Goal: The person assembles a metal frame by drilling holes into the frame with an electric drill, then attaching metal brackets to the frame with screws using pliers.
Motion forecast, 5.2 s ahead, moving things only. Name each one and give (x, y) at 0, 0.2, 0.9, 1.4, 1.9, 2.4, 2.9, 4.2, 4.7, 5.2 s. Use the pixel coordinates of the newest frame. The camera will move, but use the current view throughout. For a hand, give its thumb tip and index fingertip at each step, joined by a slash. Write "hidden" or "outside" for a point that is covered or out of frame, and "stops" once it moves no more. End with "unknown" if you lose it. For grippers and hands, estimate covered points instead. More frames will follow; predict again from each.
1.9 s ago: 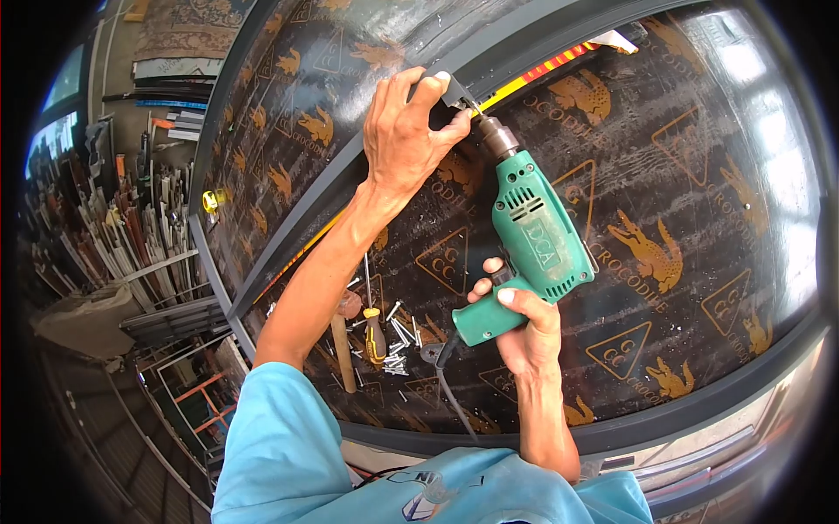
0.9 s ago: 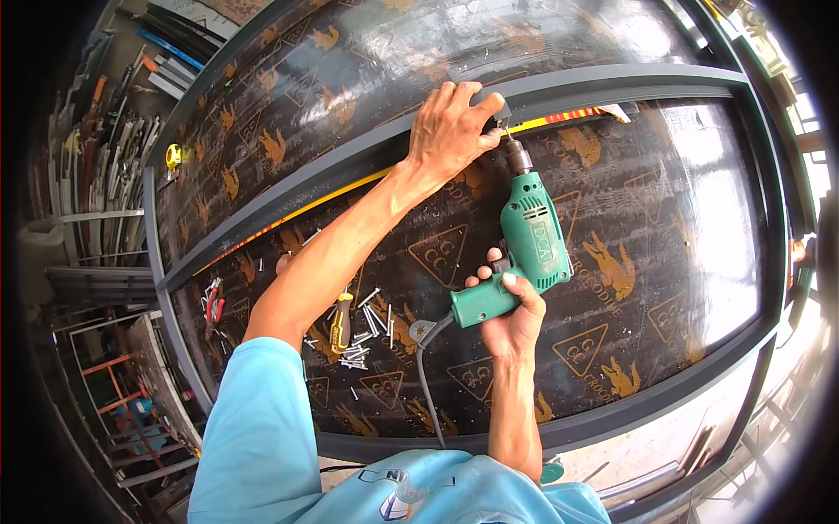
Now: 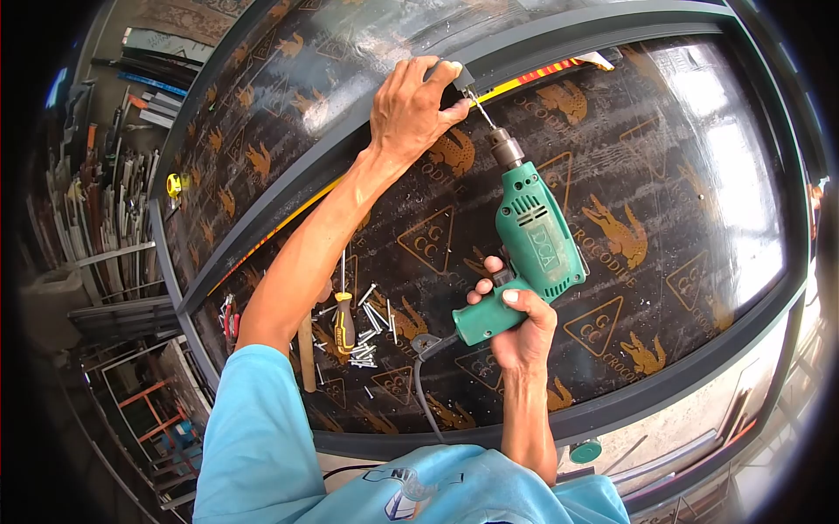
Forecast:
green electric drill: (532, 238) (531, 240) (519, 225) (514, 222) (514, 222) (512, 221) (512, 222) (511, 211) (519, 232) (576, 291)
right hand: (509, 296)/(505, 247) (508, 299)/(505, 248) (492, 283)/(498, 232) (483, 277)/(488, 228) (483, 276)/(487, 230) (485, 274)/(482, 233) (482, 276)/(483, 234) (481, 264)/(488, 219) (491, 289)/(497, 239) (545, 347)/(550, 291)

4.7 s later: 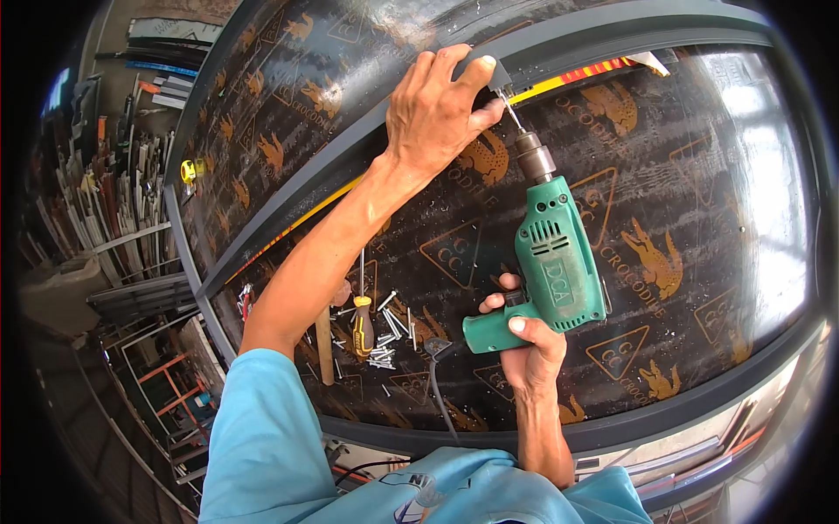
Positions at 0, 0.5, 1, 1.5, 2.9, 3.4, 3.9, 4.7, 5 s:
green electric drill: (552, 259) (603, 325) (508, 380) (463, 423) outside outside (454, 518) (460, 521) (497, 495)
small gray metal bracket: (498, 79) (496, 79) (502, 79) (490, 75) (414, 463) (503, 494) (484, 493) (450, 486) (398, 492)
left hand: (489, 106)/(484, 65) (497, 103)/(484, 65) (508, 105)/(481, 62) (503, 100)/(471, 57) (409, 470)/(400, 453) (492, 498)/(495, 489) (480, 496)/(479, 487) (439, 486)/(435, 477) (401, 491)/(386, 483)
right hand: (517, 324)/(527, 262) (565, 380)/(577, 318) (491, 448)/(493, 408) (463, 471)/(463, 450) outside/(558, 523) outside outside/(459, 513) outside/(458, 512) (516, 506)/(503, 487)

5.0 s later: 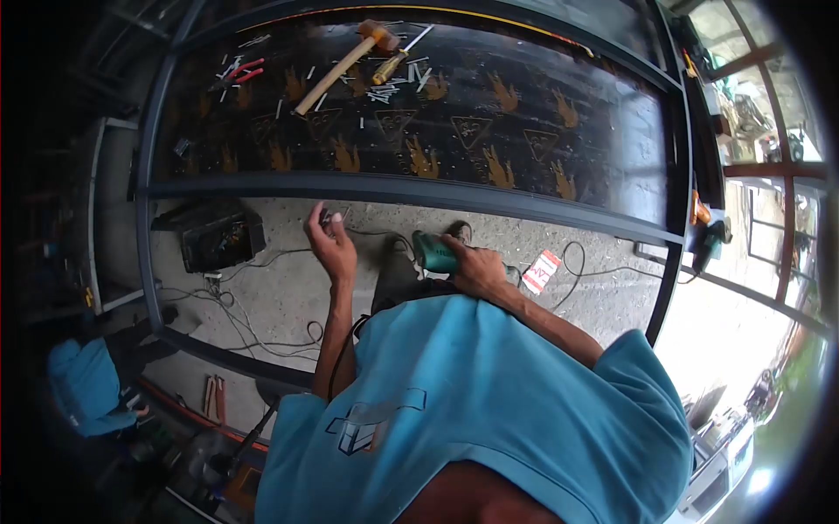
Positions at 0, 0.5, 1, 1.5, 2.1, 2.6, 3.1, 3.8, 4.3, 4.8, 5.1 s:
green electric drill: (434, 253) (432, 253) (415, 251) (434, 274) (500, 259) (502, 241) (510, 228) (507, 234) (504, 246) (499, 268) (499, 268)
small gray metal bracket: (328, 221) (250, 155) (251, 150) (297, 147) (447, 154) (447, 155) (438, 155) (430, 166) (306, 165) (295, 163) (302, 166)
left hand: (336, 215)/(320, 204) (253, 153)/(236, 148) (257, 150)/(238, 144) (307, 145)/(293, 136) (452, 159)/(446, 142) (450, 161)/(446, 145) (443, 163)/(434, 149) (443, 169)/(418, 160) (320, 165)/(290, 160) (306, 167)/(282, 156) (313, 168)/(287, 159)
right hand: (451, 274)/(444, 238) (426, 274)/(438, 240) (413, 272)/(413, 238) (439, 297)/(440, 265) (517, 269)/(518, 258) (520, 250)/(522, 241) (518, 240)/(514, 231) (511, 241)/(505, 241) (580, 249)/(591, 250) (576, 213)/(599, 206) (574, 210)/(598, 201)

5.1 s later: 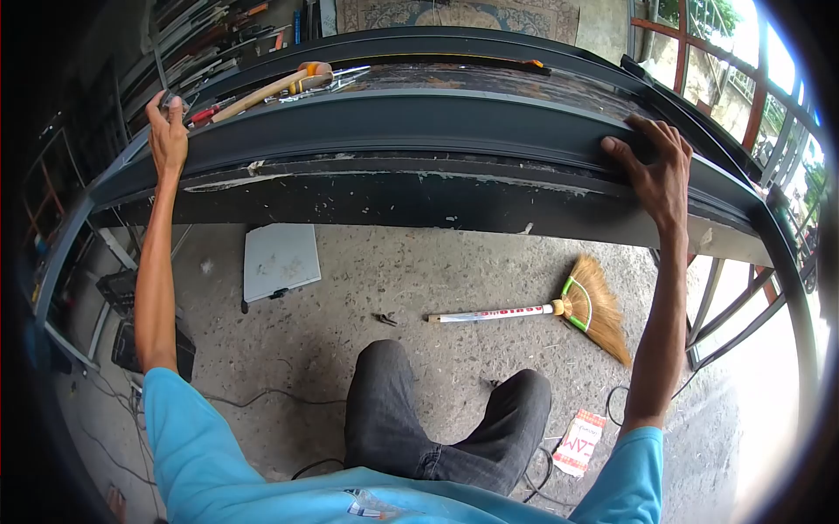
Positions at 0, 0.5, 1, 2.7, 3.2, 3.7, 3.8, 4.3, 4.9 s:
green electric drill: (494, 385) (494, 385) (494, 385) (494, 385) (494, 385) (559, 385) (577, 392) (727, 370) (624, 389)
small gray metal bracket: (169, 101) (488, 119) (508, 124) hidden hidden (481, 122) (479, 121) (492, 125) (503, 134)
left hand: (174, 95)/(163, 92) (499, 146)/(491, 88) (511, 149)/(506, 112) (500, 148)/(501, 90) unknown
right hand: (604, 144)/(631, 120) (605, 151)/(634, 126) (606, 149)/(637, 125) (537, 469)/(542, 467) unknown

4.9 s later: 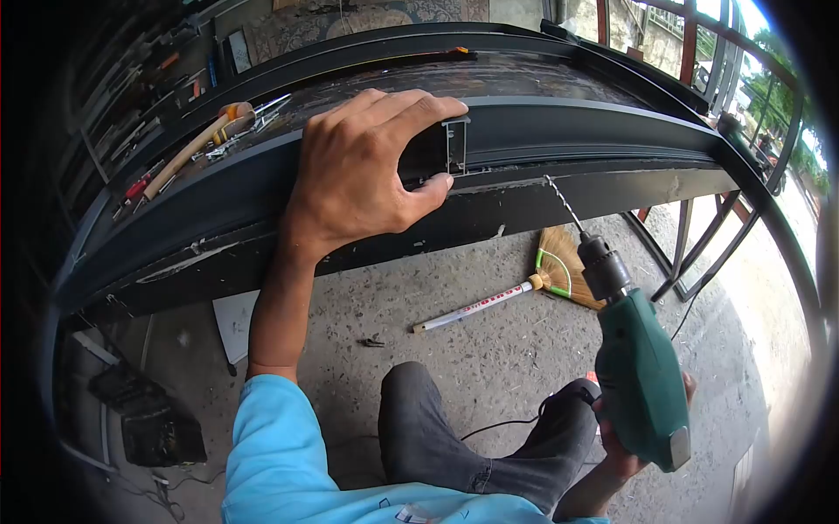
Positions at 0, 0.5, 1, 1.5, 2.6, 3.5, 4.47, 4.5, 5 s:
green electric drill: (636, 360) (578, 372) (584, 379) (564, 363) (559, 359) (535, 359) (529, 338) (528, 339) (534, 334)
left hand: (446, 175)/(453, 111) (436, 173)/(436, 109) (448, 174)/(432, 113) (451, 180)/(437, 113) (448, 180)/(438, 113) (446, 182)/(435, 114) (451, 179)/(432, 115) (451, 179)/(432, 115) (444, 176)/(424, 119)
right hand: (672, 421)/(658, 362) (665, 406)/(639, 380) (620, 438)/(639, 383) (552, 438)/(636, 362) (541, 432)/(631, 358) (521, 440)/(599, 365) (520, 411)/(595, 330) (520, 411)/(594, 330) (514, 425)/(592, 325)

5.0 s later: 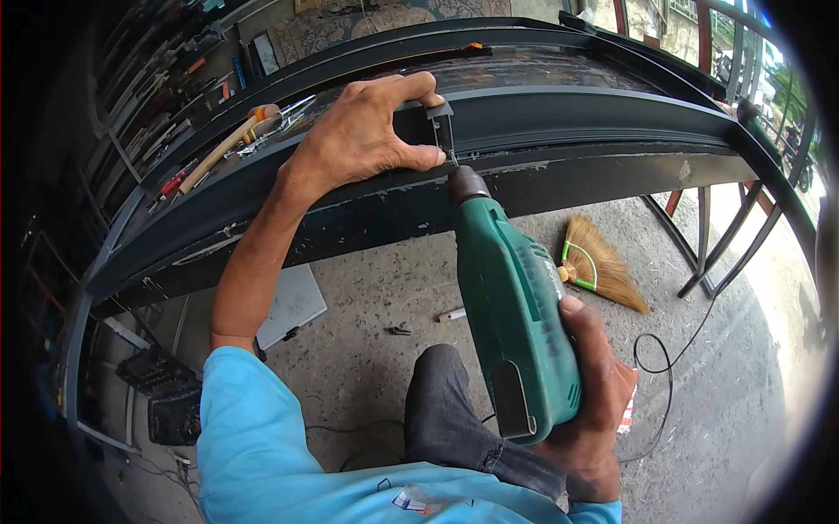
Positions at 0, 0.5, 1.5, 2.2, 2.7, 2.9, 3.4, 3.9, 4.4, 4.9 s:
green electric drill: (513, 304) (505, 307) (522, 322) (532, 321) (537, 317) (536, 316) (517, 307) (509, 296) (502, 287) (505, 286)
left hand: (439, 163)/(421, 114) (444, 167)/(425, 113) (444, 160)/(432, 104) stops
right hand: (496, 396)/(564, 295) (496, 394)/(555, 297) (521, 403)/(586, 328) (566, 408)/(603, 342) (570, 406)/(609, 341) (576, 405)/(605, 342) (516, 397)/(585, 312) (504, 380)/(581, 290) (495, 376)/(578, 264) (500, 352)/(577, 264)

